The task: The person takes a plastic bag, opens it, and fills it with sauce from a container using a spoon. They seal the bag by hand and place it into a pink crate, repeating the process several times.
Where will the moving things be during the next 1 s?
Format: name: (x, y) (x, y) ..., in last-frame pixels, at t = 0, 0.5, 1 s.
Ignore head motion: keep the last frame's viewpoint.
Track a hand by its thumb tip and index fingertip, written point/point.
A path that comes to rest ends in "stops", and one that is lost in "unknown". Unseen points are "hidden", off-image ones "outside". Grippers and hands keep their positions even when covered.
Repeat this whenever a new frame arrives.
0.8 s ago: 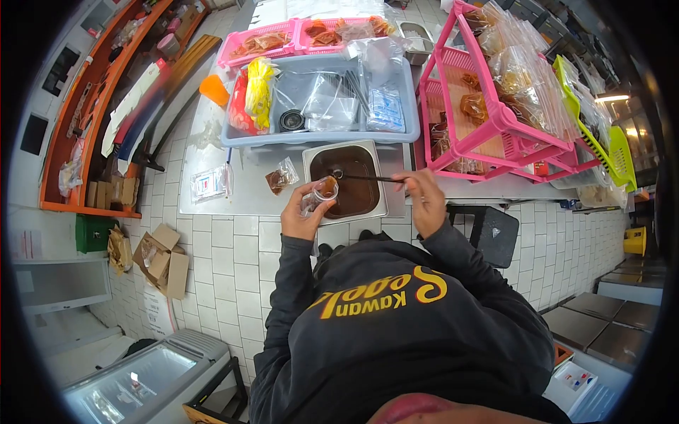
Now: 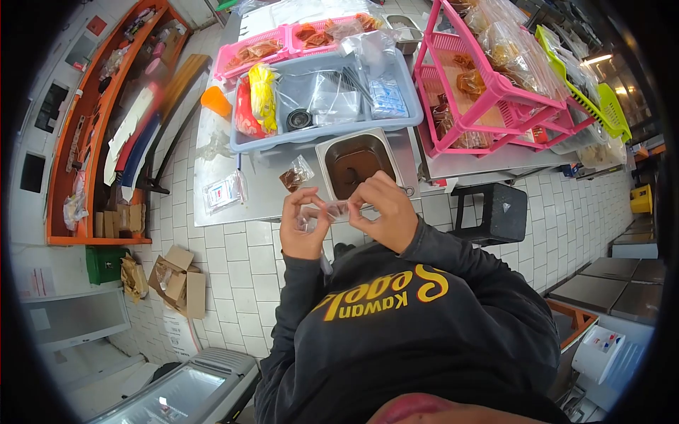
small clear plastic sauce bag: (325, 214) (312, 235) (289, 264)
left hand: (331, 213)/(315, 189) (305, 240)/(307, 237) (277, 261)/(270, 265)
right hand: (357, 208)/(358, 201) (337, 232)/(337, 224) (300, 274)/(303, 267)

